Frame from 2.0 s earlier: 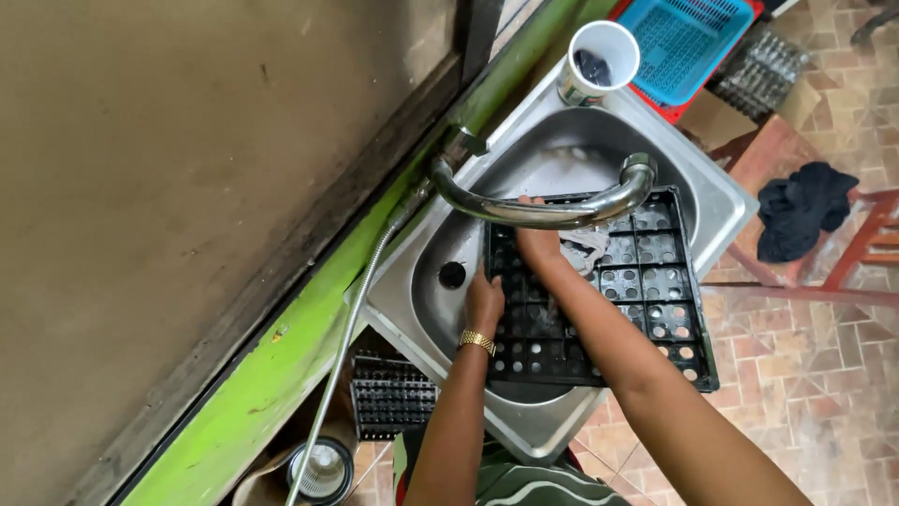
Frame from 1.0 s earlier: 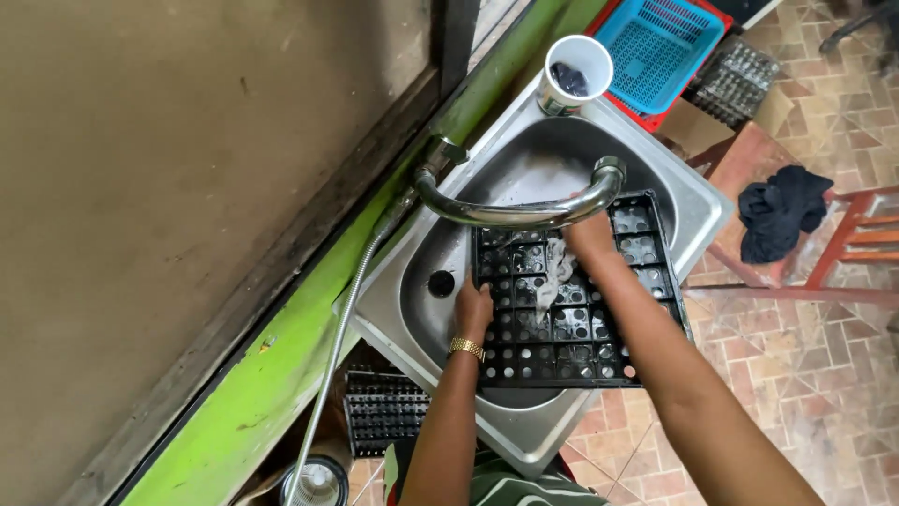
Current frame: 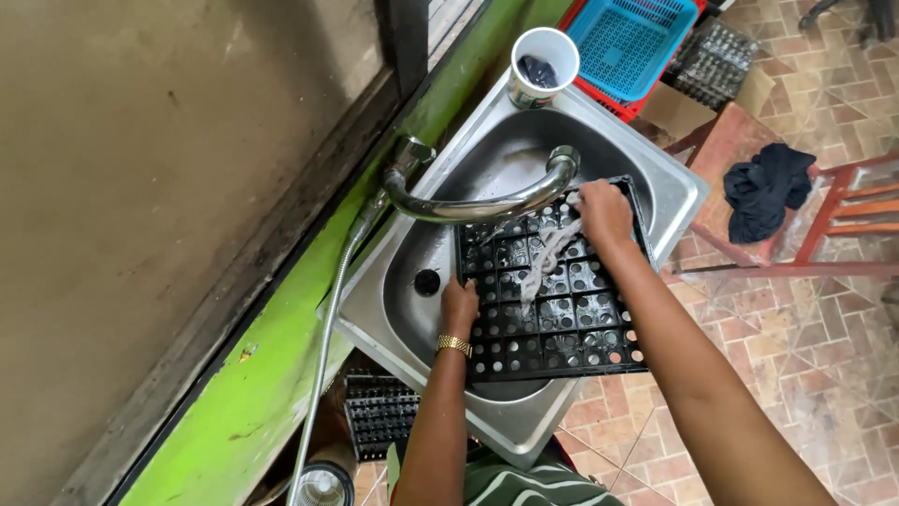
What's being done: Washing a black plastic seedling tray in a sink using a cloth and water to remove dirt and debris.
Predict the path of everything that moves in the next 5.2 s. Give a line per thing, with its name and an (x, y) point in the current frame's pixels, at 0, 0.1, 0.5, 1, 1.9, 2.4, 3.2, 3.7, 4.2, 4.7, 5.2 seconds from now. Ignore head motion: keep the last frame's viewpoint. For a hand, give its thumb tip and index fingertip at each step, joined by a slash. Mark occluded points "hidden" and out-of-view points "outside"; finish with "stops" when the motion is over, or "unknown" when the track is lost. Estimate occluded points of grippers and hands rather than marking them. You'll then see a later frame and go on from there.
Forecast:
small grey cloth: (548, 253) (543, 253) (541, 259) (554, 253) (541, 258) (543, 253) (525, 253) (620, 220) (597, 248) (563, 277) (556, 280)
left hand: (470, 280)/(468, 280) (468, 279)/(466, 277) (467, 280)/(455, 267) (468, 278)/(457, 267) (469, 276)/(459, 267) (470, 278)/(462, 269) (469, 278)/(456, 263) (473, 274)/(459, 259) (470, 262)/(454, 224) (459, 233)/(442, 217) (452, 303)/(441, 313)
right hand: (577, 207)/(583, 198) (565, 202)/(574, 200) (574, 216)/(576, 201) (604, 181)/(607, 187) (560, 233)/(567, 232) (558, 233)/(566, 232) (533, 250)/(538, 246) (637, 220)/(634, 207) (616, 244)/(616, 230) (579, 277)/(577, 265) (570, 282)/(566, 271)

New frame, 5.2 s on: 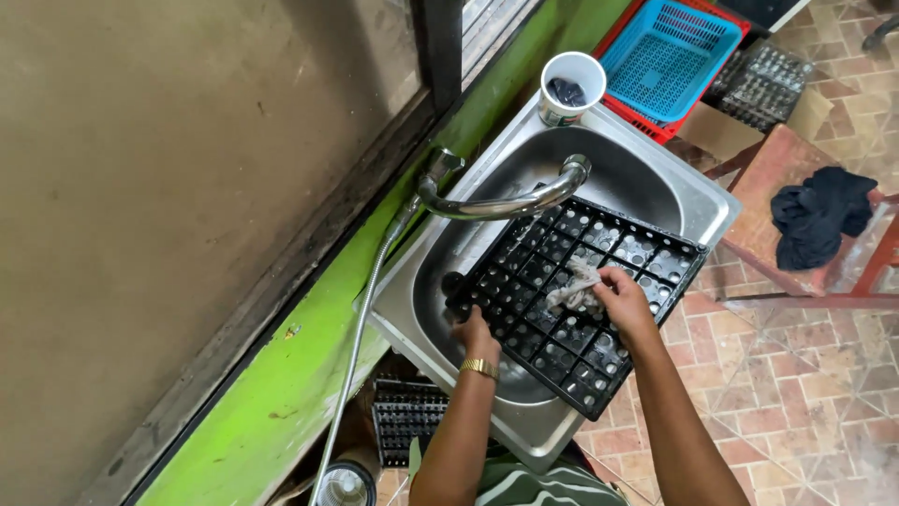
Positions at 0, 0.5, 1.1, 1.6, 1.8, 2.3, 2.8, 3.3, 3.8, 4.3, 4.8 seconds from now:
small grey cloth: (576, 287) (526, 239) (532, 264) (523, 241) (516, 240) (515, 245) (515, 250) (514, 255) hidden hidden hidden
left hand: (476, 307)/(465, 317) (485, 305)/(478, 310) (480, 305)/(473, 314) (483, 304)/(471, 313) (480, 301)/(470, 311) (480, 291)/(475, 300) (480, 293)/(473, 299) (479, 295)/(477, 302) (474, 290)/(465, 295) (473, 300)/(459, 299) (477, 296)/(466, 305)
right hand: (589, 290)/(586, 279) (524, 249)/(530, 245) (512, 255)/(513, 252) (520, 249)/(515, 235) (512, 246)/(511, 243) (513, 259)/(513, 250) (517, 238)/(521, 231) (510, 241)/(504, 242) (494, 261)/(501, 249) (526, 210)/(552, 215) (518, 240)/(528, 222)

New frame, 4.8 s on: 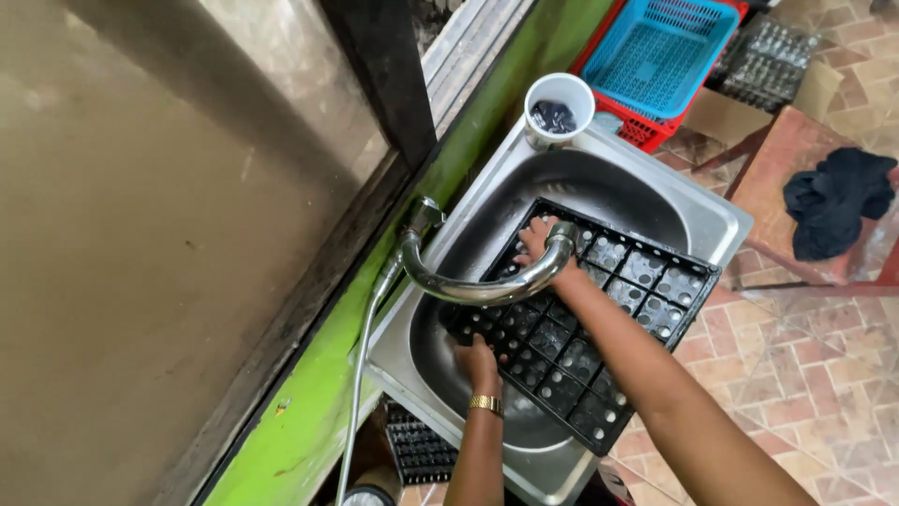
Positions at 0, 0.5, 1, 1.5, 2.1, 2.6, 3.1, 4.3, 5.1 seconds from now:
black plastic seedling tray: (580, 318) (578, 323) (589, 300) (594, 305) (588, 293) (596, 311) (602, 308) (600, 303) (606, 299)
small grey cloth: hidden hidden (519, 254) (518, 256) (542, 245) (540, 243) (554, 249) (567, 279) (571, 276)
left hand: (479, 333)/(469, 340) (477, 334)/(467, 342) (480, 309)/(473, 319) (494, 322)/(481, 327) (471, 305)/(463, 313) (482, 307)/(462, 310) (483, 304)/(462, 309) (482, 306)/(466, 312) (487, 304)/(472, 308)
right hand: (519, 262)/(527, 243) (519, 249)/(521, 238) (517, 248)/(517, 245) (515, 255)/(517, 246) (564, 244)/(558, 236) (573, 234)/(565, 233) (566, 239)/(568, 240) (503, 280)/(506, 266) (506, 263)/(514, 263)

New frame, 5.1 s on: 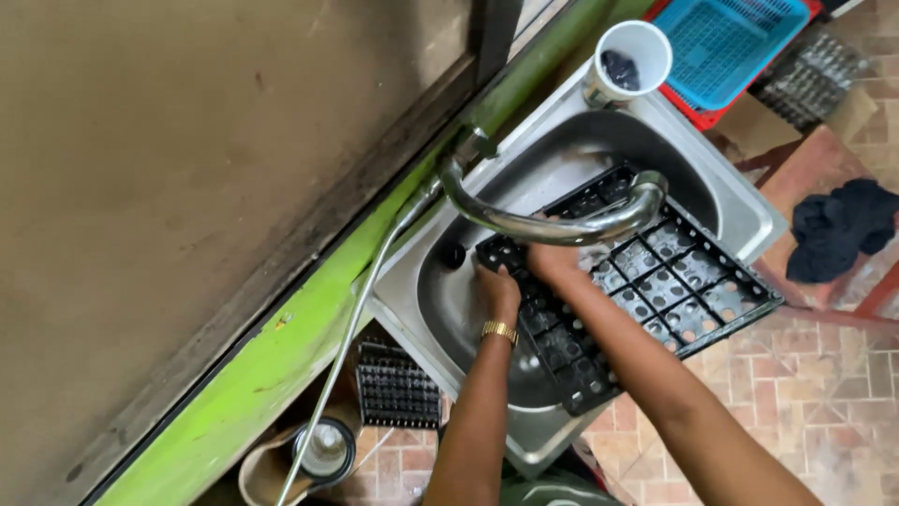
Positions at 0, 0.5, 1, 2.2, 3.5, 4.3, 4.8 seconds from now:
black plastic seedling tray: (621, 284) (613, 288) (613, 294) (631, 311) (624, 301) stops
small grey cloth: (591, 254) (588, 251) (566, 251) (565, 254) (583, 246) stops
left hand: (500, 265)/(482, 266) (495, 268)/(477, 270) (491, 270)/(479, 273) (527, 260)/(498, 253) (510, 271)/(499, 254) stops
right hand: (529, 228)/(535, 231) (533, 247)/(524, 243) (564, 224)/(567, 227) (551, 246)/(552, 236) (527, 237)/(517, 226) (519, 237)/(511, 237) (525, 239)/(511, 234)

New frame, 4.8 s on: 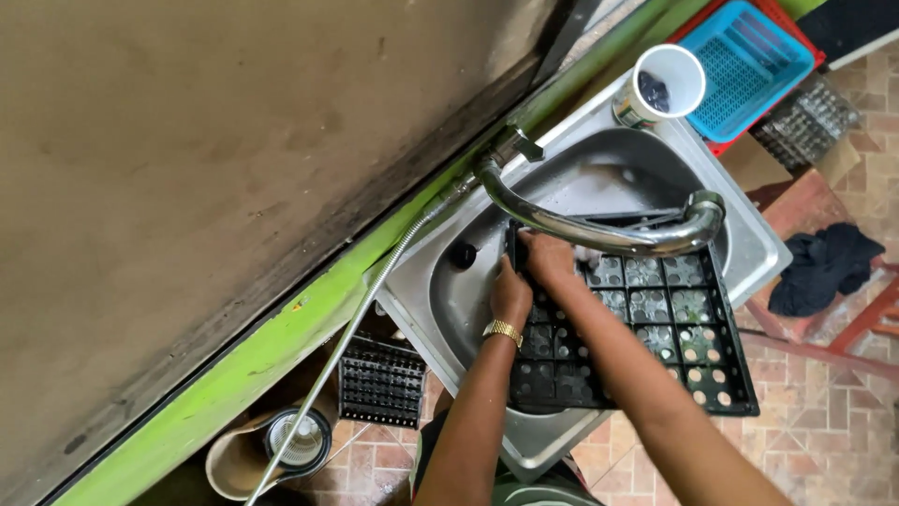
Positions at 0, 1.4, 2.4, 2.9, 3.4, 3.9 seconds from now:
black plastic seedling tray: (625, 312) (621, 315) (622, 312) (609, 316) stops
small grey cloth: (586, 256) (544, 245) (567, 229) (597, 241) (591, 253) (621, 267)
right hand: (531, 243)/(517, 237) (538, 245)/(530, 238) (566, 230)/(558, 214) (541, 238)/(539, 238) (596, 275)/(601, 262) (644, 279)/(636, 269)

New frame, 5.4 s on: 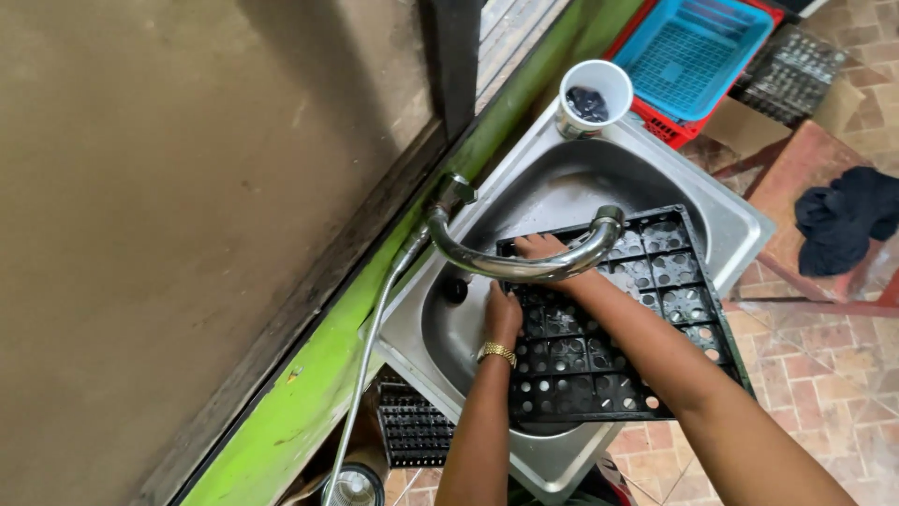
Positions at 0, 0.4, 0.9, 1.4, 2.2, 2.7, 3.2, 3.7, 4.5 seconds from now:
black plastic seedling tray: (618, 318) (617, 321) (620, 321) (621, 324) (622, 323) (616, 323) (615, 321) (600, 322) (606, 320)
small grey cloth: hidden (616, 284) (616, 284) (616, 284) (616, 284) (616, 284) (616, 284) (613, 294) (595, 275)
left hand: (509, 292)/(498, 282) (513, 293)/(510, 291) (513, 292)/(511, 295) (514, 290)/(506, 283) (519, 290)/(511, 285) (518, 288)/(516, 292) (516, 277)/(514, 280) (502, 277)/(498, 276) (503, 288)/(503, 293)
right hand: (530, 266)/(527, 259) (519, 280)/(525, 262) (508, 270)/(523, 265) (523, 255)/(530, 258) (536, 268)/(538, 265) (530, 263)/(536, 259) (509, 275)/(514, 274) (575, 248)/(567, 233) (533, 276)/(529, 276)

